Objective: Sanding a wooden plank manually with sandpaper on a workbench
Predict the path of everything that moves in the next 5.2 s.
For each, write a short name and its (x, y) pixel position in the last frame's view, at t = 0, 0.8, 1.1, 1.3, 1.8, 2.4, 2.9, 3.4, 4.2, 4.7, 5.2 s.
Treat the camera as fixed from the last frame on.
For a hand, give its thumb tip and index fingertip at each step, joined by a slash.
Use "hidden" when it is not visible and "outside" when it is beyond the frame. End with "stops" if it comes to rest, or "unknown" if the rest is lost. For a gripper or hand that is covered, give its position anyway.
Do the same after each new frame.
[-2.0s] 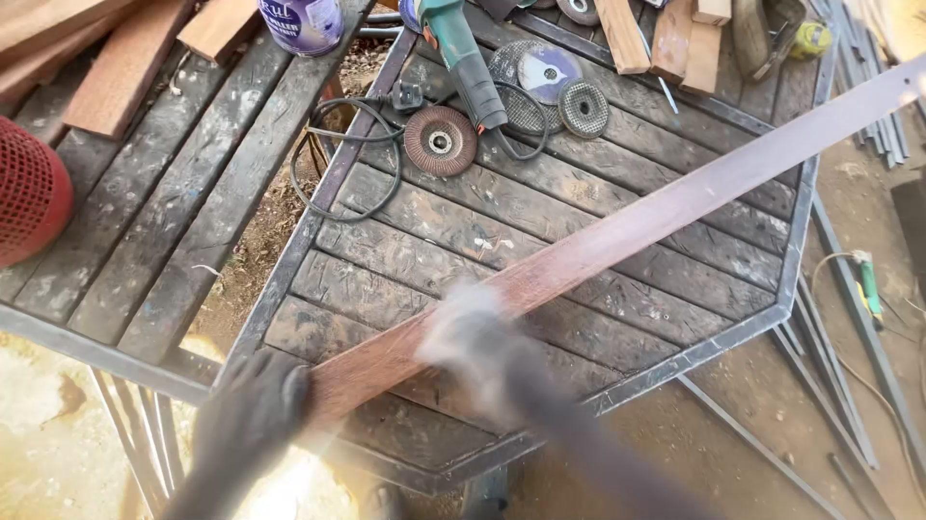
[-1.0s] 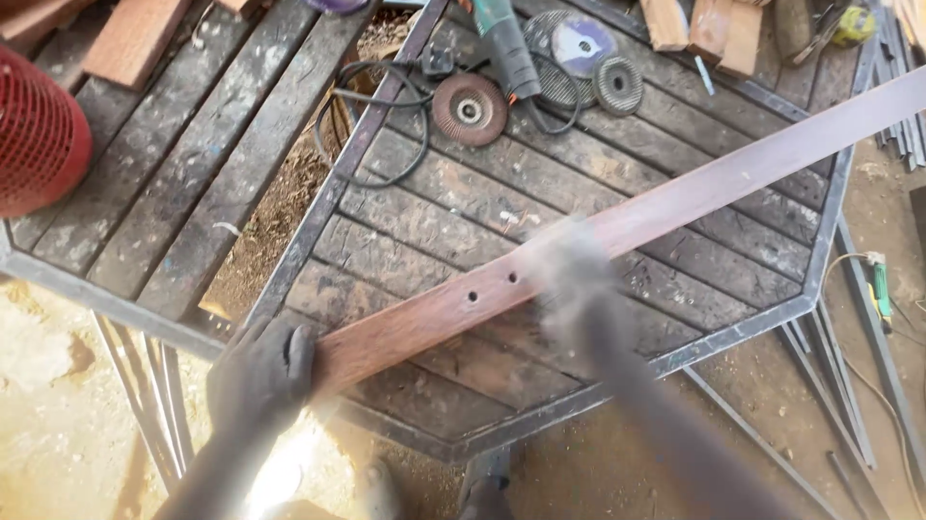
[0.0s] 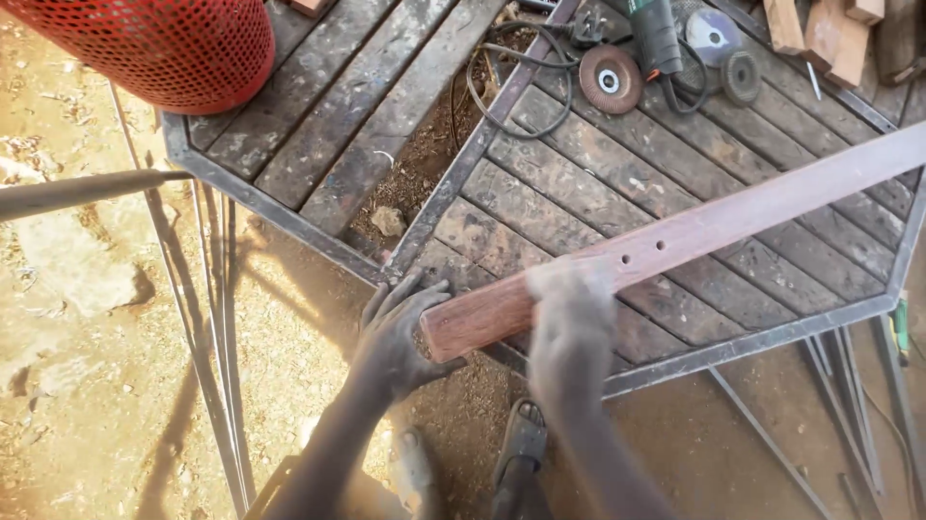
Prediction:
long reddish wooden plank with drilled holes: (716, 224) (704, 244) (710, 242) (711, 235) (721, 231) (725, 232) (748, 221) (753, 209) (728, 200) (787, 185) (783, 188)
folded grey sandpaper: (570, 282) (565, 292) (506, 323) (476, 342) (559, 298) (520, 284) (658, 271) (700, 229) (603, 239) (730, 216) (846, 184)
left hand: (473, 367)/(453, 291) (473, 367)/(451, 297) (468, 369)/(449, 292) (471, 358)/(449, 292) (467, 368)/(448, 295) (459, 368)/(444, 298) (459, 366)/(443, 291) (492, 329)/(459, 255) (515, 250)/(485, 251) (649, 224)/(619, 199) (637, 252)/(618, 205)
right hand: (541, 310)/(535, 291) (526, 324)/(524, 307) (496, 354)/(485, 329) (486, 365)/(468, 340) (547, 315)/(542, 316) (511, 320)/(499, 300) (633, 299)/(629, 282) (667, 251)/(672, 232) (615, 275)/(603, 260) (743, 227)/(715, 215) (812, 206)/(812, 196)

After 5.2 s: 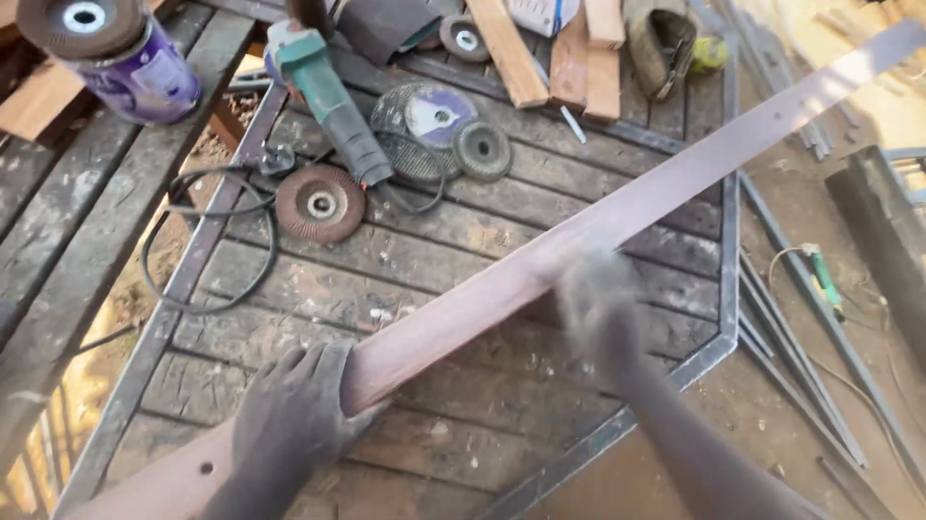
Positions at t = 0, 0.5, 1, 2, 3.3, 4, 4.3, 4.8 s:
long reddish wooden plank with drilled holes: (528, 273) (498, 294) (427, 318) (555, 262) (598, 240) (690, 200) (676, 202) (673, 204)
folded grey sandpaper: (576, 260) (451, 331) (560, 257) (588, 268) (638, 231) (899, 112) (864, 109) (864, 97)
left hand: (380, 407)/(341, 359) (352, 398)/(337, 372) (182, 480)/(132, 464) (496, 269)/(473, 291) (513, 267)/(497, 278) (637, 207)/(610, 220) (617, 213)/(591, 226) (611, 217)/(588, 230)
right hand: (552, 293)/(549, 282) (450, 353)/(443, 365) (547, 275)/(535, 269) (588, 293)/(590, 267) (652, 253)/(628, 239) (875, 122)/(871, 141) (857, 125)/(850, 133) (861, 116)/(842, 119)

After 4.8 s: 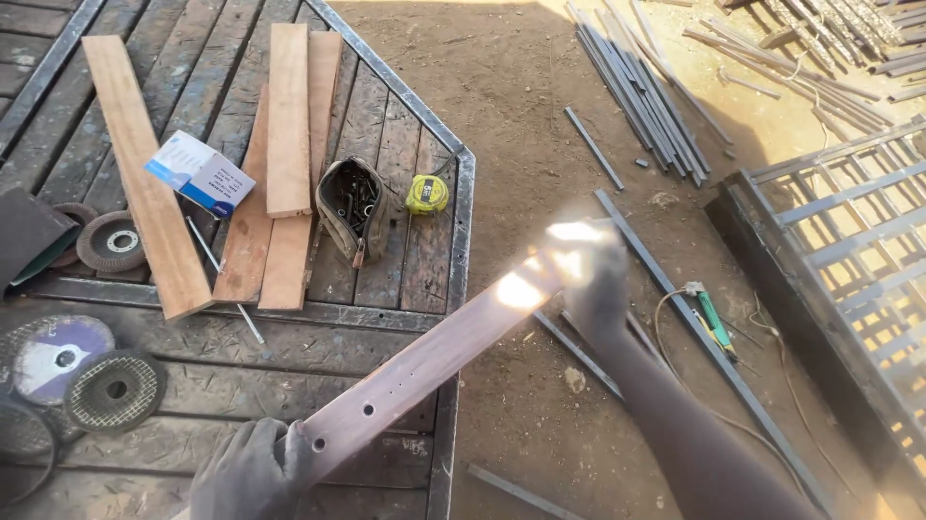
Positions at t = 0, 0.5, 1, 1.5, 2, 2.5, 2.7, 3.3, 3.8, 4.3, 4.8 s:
long reddish wooden plank with drilled holes: (405, 380) (399, 381) (376, 396) (345, 417) (345, 446) (351, 424) (373, 412) (396, 404) (390, 397) (386, 402) (346, 426)
folded grey sandpaper: (583, 243) (610, 247) (407, 400) (520, 375) (511, 364) (499, 352) (430, 383) (563, 299) (637, 242) (645, 256) (447, 346)
left hand: (297, 435)/(286, 443) (298, 432)/(282, 445) (288, 435)/(286, 449) (337, 452)/(294, 428) (387, 406)/(372, 379) (321, 394)/(306, 433) (310, 397)/(301, 431) stops
right hand: (579, 267)/(572, 264) (587, 266)/(581, 253) (434, 410)/(417, 398) (522, 399)/(510, 372) outside/(540, 510) (471, 364)/(470, 353) (409, 401)/(399, 399) (568, 307)/(567, 306) (616, 257)/(608, 251) (621, 272)/(611, 248) (460, 334)/(442, 332)

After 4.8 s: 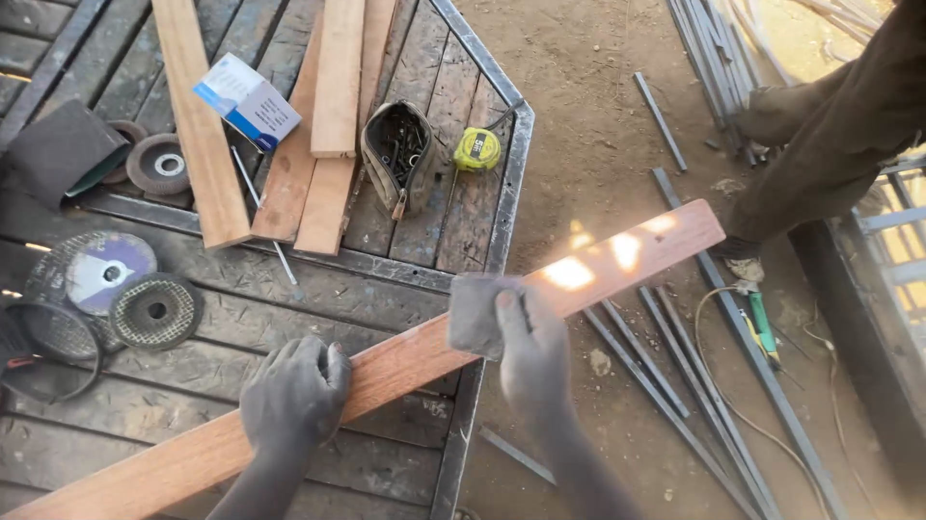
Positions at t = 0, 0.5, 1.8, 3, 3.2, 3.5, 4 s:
long reddish wooden plank with drilled holes: (369, 378) (367, 380) (377, 371) (390, 368) (414, 368) (406, 367) (390, 370)
folded grey sandpaper: (482, 313) (511, 309) (554, 302) (712, 237) (675, 262) (677, 247) (707, 205)
right hand: (497, 304)/(479, 298) (511, 363)/(485, 319) (568, 316)/(548, 306) (697, 253)/(693, 231) (671, 267)/(673, 248) (659, 260)/(665, 251) (663, 224)/(670, 207)

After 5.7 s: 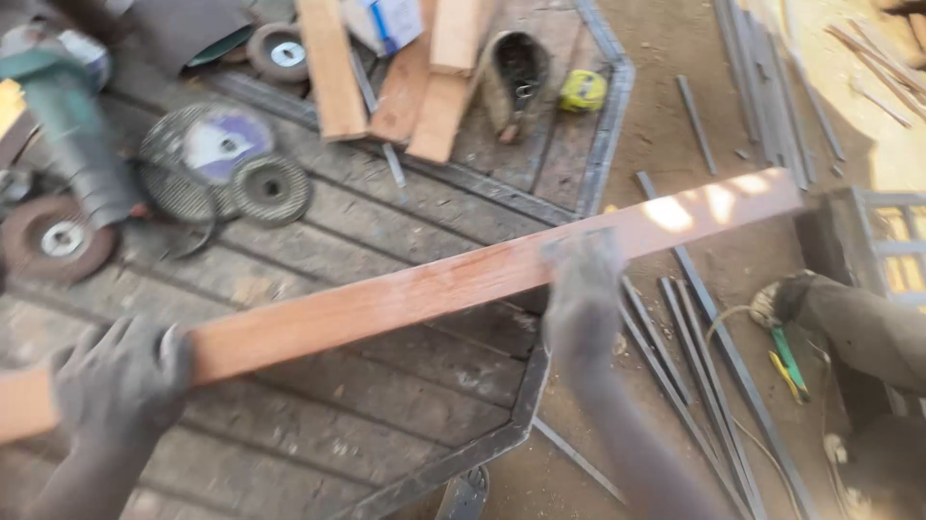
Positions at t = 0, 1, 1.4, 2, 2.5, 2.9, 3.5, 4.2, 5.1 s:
long reddish wooden plank with drilled holes: (369, 308) (275, 332) (272, 330) (242, 335) (256, 332) (330, 320) (370, 346) (364, 344) (271, 399)
folded grey sandpaper: (582, 253) (324, 325) (413, 308) (306, 297) (352, 307) (559, 242) (369, 336) (338, 376) (294, 386)
left hand: (187, 319)/(176, 341) (197, 327)/(165, 336) (185, 328)/(164, 336) (176, 331)/(158, 330) (204, 348)/(160, 341) (267, 382)/(215, 333) (238, 481)/(162, 463) (162, 487)/(122, 442) (178, 516)/(89, 490)
right hand: (549, 268)/(533, 250) (314, 348)/(291, 319) (382, 326)/(375, 301) (285, 329)/(271, 306) (334, 336)/(318, 311) (542, 260)/(540, 232) (364, 378)/(328, 356) (334, 417)/(300, 390) (279, 428)/(261, 410)

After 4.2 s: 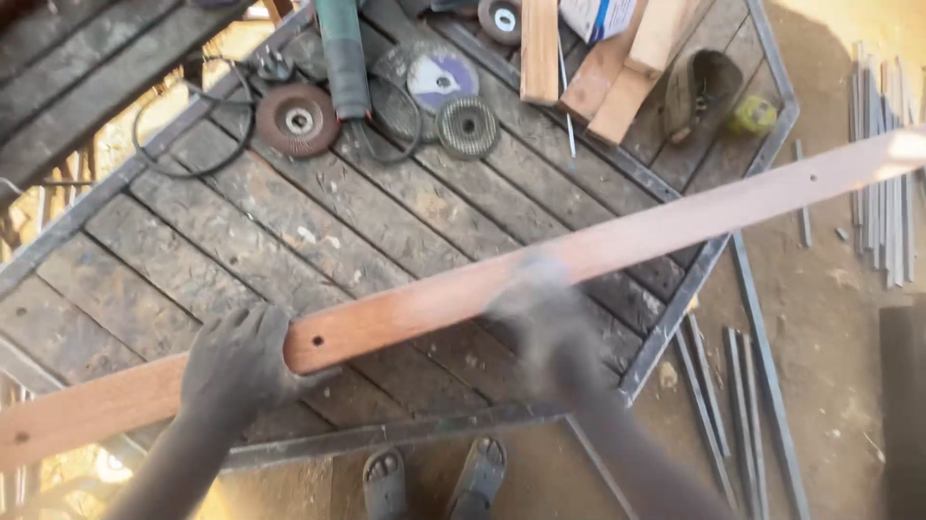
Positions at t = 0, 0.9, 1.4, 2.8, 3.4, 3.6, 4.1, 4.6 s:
long reddish wooden plank with drilled holes: (492, 285) (434, 300) (328, 340) (385, 327) (459, 270) (466, 271) (465, 273) (451, 273)
folded grey sandpaper: (527, 285) (466, 291) (336, 340) (271, 363) (514, 250) (316, 301) (287, 320) (508, 244)
left hand: (308, 359)/(282, 312) (339, 377)/(278, 335) (218, 414)/(170, 372) (66, 474)/outside (246, 372)/(188, 334) (235, 362)/(192, 335) (239, 372)/(177, 334) (243, 366)/(187, 338)
right hand: (514, 318)/(490, 289) (443, 324)/(432, 305) (316, 373)/(304, 356) (255, 408)/(238, 392) (500, 270)/(498, 243) (303, 343)/(275, 332) (259, 351)/(266, 328) (482, 242)/(483, 239)

